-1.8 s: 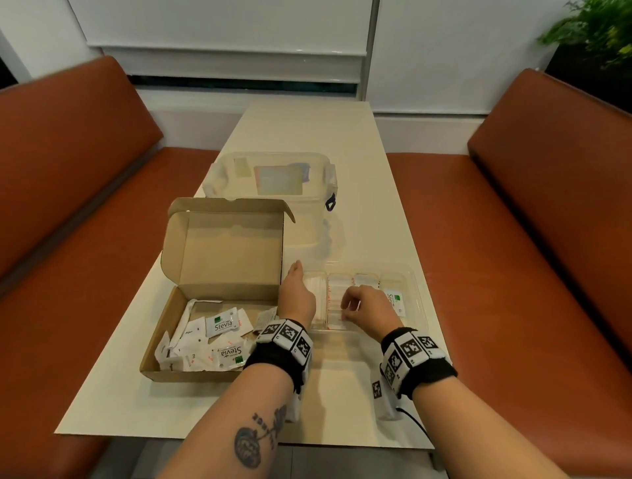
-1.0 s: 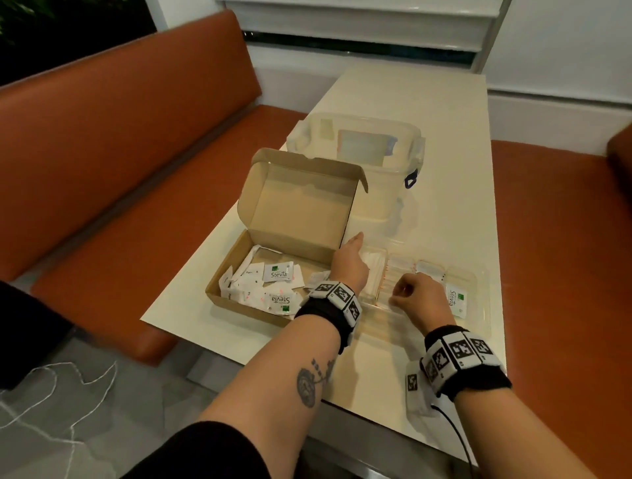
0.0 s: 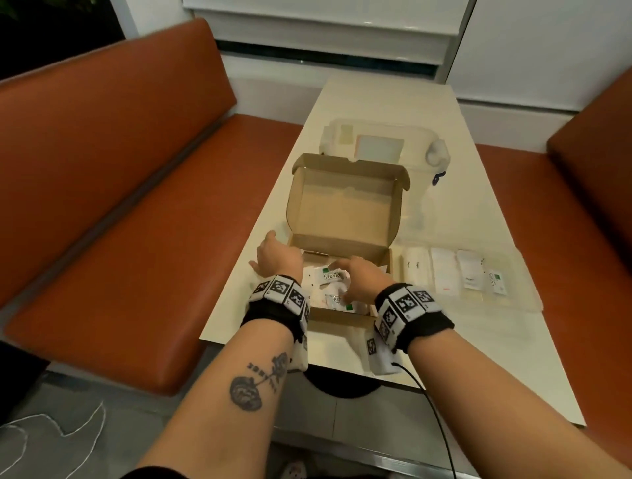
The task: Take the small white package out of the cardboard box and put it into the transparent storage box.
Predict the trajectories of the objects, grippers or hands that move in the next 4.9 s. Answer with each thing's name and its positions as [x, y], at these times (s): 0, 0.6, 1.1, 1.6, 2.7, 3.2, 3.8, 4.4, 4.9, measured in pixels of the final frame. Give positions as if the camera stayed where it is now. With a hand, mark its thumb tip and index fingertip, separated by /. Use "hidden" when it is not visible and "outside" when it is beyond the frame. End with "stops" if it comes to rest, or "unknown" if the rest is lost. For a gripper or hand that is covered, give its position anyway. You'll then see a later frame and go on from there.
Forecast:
bunch of white sachets: [331, 287] [328, 293] [325, 289] [356, 236] [373, 238] [413, 232] [466, 251] [452, 247] [450, 257]
white and green Stevia sachet: hidden hidden hidden hidden [388, 232] [439, 229] [487, 240] [502, 280] [493, 275]
left hand: [286, 249]/[274, 232] [296, 252]/[295, 258] [290, 256]/[292, 258] [334, 200]/[309, 200] [375, 232]/[378, 223] [423, 233]/[424, 220] [478, 245]/[477, 237] [456, 240]/[456, 232] [440, 240]/[450, 241]
right hand: [343, 301]/[330, 267] [343, 309]/[329, 280] [321, 293]/[323, 278] [359, 241]/[365, 228] [387, 231]/[394, 229] [443, 229]/[445, 230] [481, 239]/[487, 231] [525, 280]/[513, 278] [510, 289]/[494, 291]

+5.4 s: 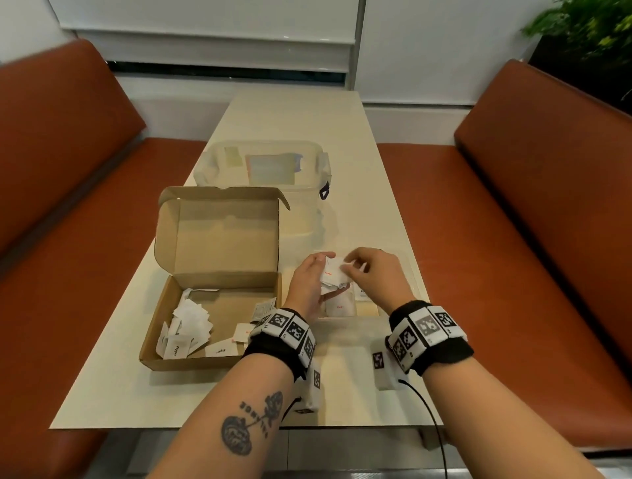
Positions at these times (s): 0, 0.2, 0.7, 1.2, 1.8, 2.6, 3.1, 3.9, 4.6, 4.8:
bunch of white sachets: [334, 274] [331, 278] [330, 277] [324, 274] stops
small white sachet: hidden hidden [343, 266] [363, 295] [361, 291] hidden hidden hidden hidden hidden
small white sachet: hidden hidden hidden hidden hidden [332, 274] [362, 288] [363, 288] hidden hidden
left hand: [323, 257]/[336, 257] [322, 259]/[336, 259] [329, 281]/[332, 263] [319, 277]/[322, 256] [320, 278]/[323, 257] [327, 275]/[323, 257] stops
right hand: [343, 264]/[345, 263] [330, 282]/[333, 268] [349, 267]/[348, 261] [368, 288]/[363, 288] [375, 292]/[368, 293] [332, 274]/[341, 273] [369, 294]/[362, 283] [365, 272]/[366, 274] [338, 313]/[343, 304] [337, 311]/[343, 302]

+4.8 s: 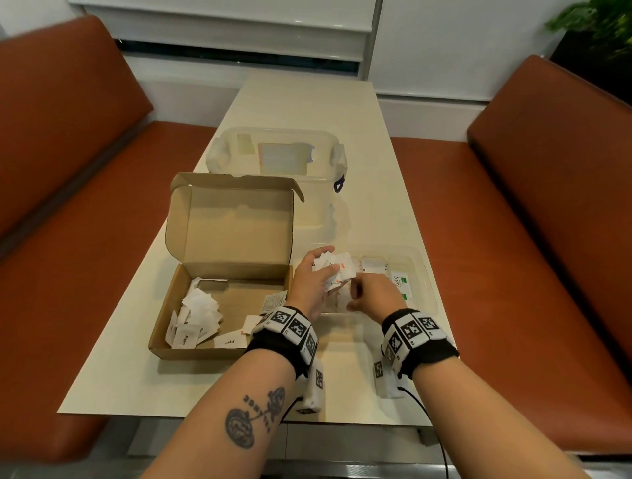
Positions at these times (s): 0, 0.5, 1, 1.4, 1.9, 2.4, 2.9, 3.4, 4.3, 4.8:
white sachet with red print: hidden [346, 266] [348, 267] [350, 297] [345, 301] [351, 303] [351, 303] [351, 303] hidden hidden
white and green Stevia sachet: hidden hidden hidden hidden hidden [350, 270] [349, 272] [356, 273] [401, 282] [401, 282]
left hand: [340, 269]/[337, 250] [340, 269]/[338, 250] [339, 269]/[338, 251] [337, 264]/[334, 247] [337, 266]/[335, 248] [336, 267]/[336, 247] [336, 270]/[340, 256] stops
right hand: [348, 307]/[356, 298] [347, 269]/[353, 263] [351, 270]/[360, 265] [355, 303]/[355, 302] [353, 308]/[356, 299] [361, 271]/[359, 274] [359, 266]/[361, 266] [360, 271]/[372, 270] [434, 272]/[418, 263] [407, 286]/[395, 283]

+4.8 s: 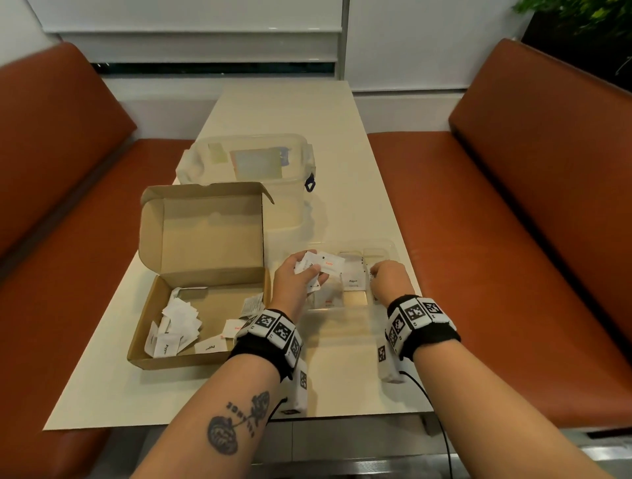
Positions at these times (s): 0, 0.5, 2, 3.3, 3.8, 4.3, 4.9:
bunch of white sachets: [316, 268] [313, 269] [293, 259] [299, 261] [301, 263] [312, 267] [317, 270]
white sachet with red print: [333, 264] [335, 264] [326, 292] [329, 297] [329, 297] hidden hidden
small white sachet: hidden hidden hidden [349, 260] [348, 275] [352, 285] [352, 285]
left hand: [319, 267]/[316, 252] [320, 268]/[318, 253] [301, 256]/[300, 243] [292, 251]/[299, 240] [292, 260]/[303, 244] [309, 276]/[313, 245] [318, 257]/[319, 243]
right hand: [384, 278]/[373, 275] [349, 251]/[349, 254] [328, 295]/[331, 288] [362, 259]/[360, 261] [362, 272]/[354, 270] [326, 246]/[332, 260] [328, 251]/[325, 253]

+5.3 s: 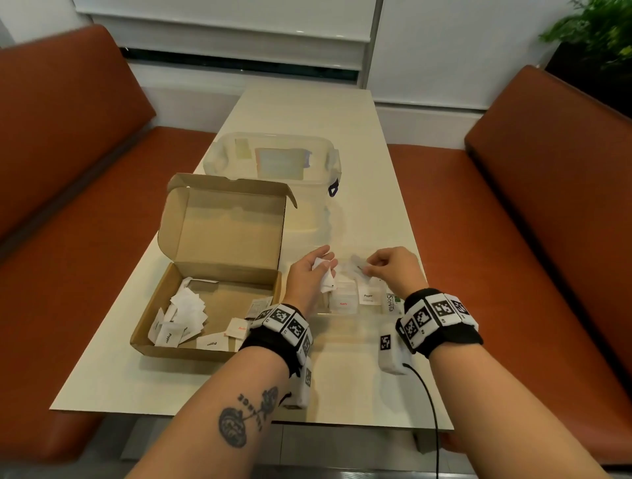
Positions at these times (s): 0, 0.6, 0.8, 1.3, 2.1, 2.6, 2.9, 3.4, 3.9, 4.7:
bunch of white sachets: [325, 276] [324, 277] [325, 277] [334, 263] hidden hidden hidden hidden hidden hidden
small white sachet: [360, 265] [365, 287] [363, 287] [366, 295] hidden hidden hidden hidden hidden hidden
small white sachet: hidden hidden hidden [340, 259] [368, 289] [367, 293] [367, 293] hidden hidden hidden
white sachet with red print: hidden hidden hidden hidden [336, 261] [336, 261] [341, 256] [340, 300] [339, 300] hidden
left hand: [328, 264]/[328, 248] [323, 263]/[326, 250] [327, 265]/[329, 249] [332, 243]/[340, 237] [328, 262]/[329, 249] [329, 263]/[330, 249] [334, 258]/[335, 244] [294, 283]/[301, 246] [293, 283]/[300, 244] [161, 288]/[146, 273]
right hand: [363, 269]/[366, 270] [378, 292]/[375, 289] [378, 289]/[373, 289] [340, 263]/[347, 265] [377, 286]/[370, 289] [369, 277]/[370, 277] [344, 259]/[348, 259] [346, 300]/[345, 301] [347, 307]/[352, 301] [220, 307]/[224, 305]

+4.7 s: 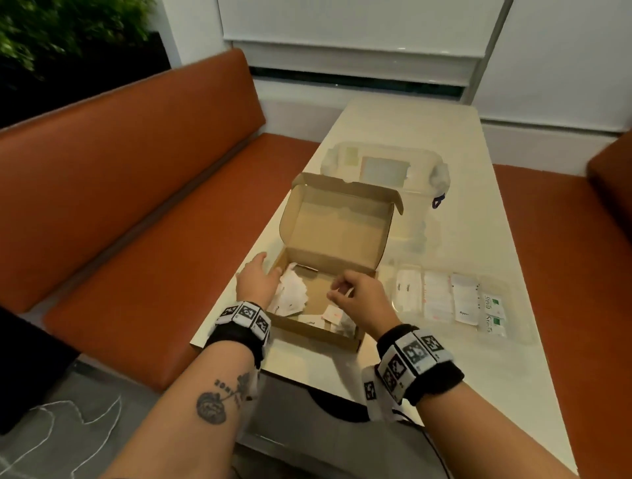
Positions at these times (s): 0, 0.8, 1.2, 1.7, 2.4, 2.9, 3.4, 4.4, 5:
bunch of small white sachets: [289, 293] [290, 290] [287, 292] [312, 272] [308, 253] [314, 254] [329, 259] [363, 271] [404, 284]
small white sachet: hidden hidden hidden hidden hidden hidden [335, 264] [442, 287] [469, 313]
left hand: [277, 266]/[265, 252] [271, 274]/[276, 257] [271, 273]/[276, 258] [278, 258]/[279, 245] [302, 247]/[309, 247] [317, 249]/[323, 240] [327, 248]/[337, 242] [365, 267]/[372, 256] [406, 281]/[414, 268]
right hand: [328, 290]/[331, 290] [286, 314]/[306, 274] [283, 307]/[293, 283] [314, 272]/[323, 261] [313, 257]/[323, 242] [318, 261]/[324, 255] [330, 272]/[344, 258] [453, 290]/[443, 285] [480, 314]/[469, 311]

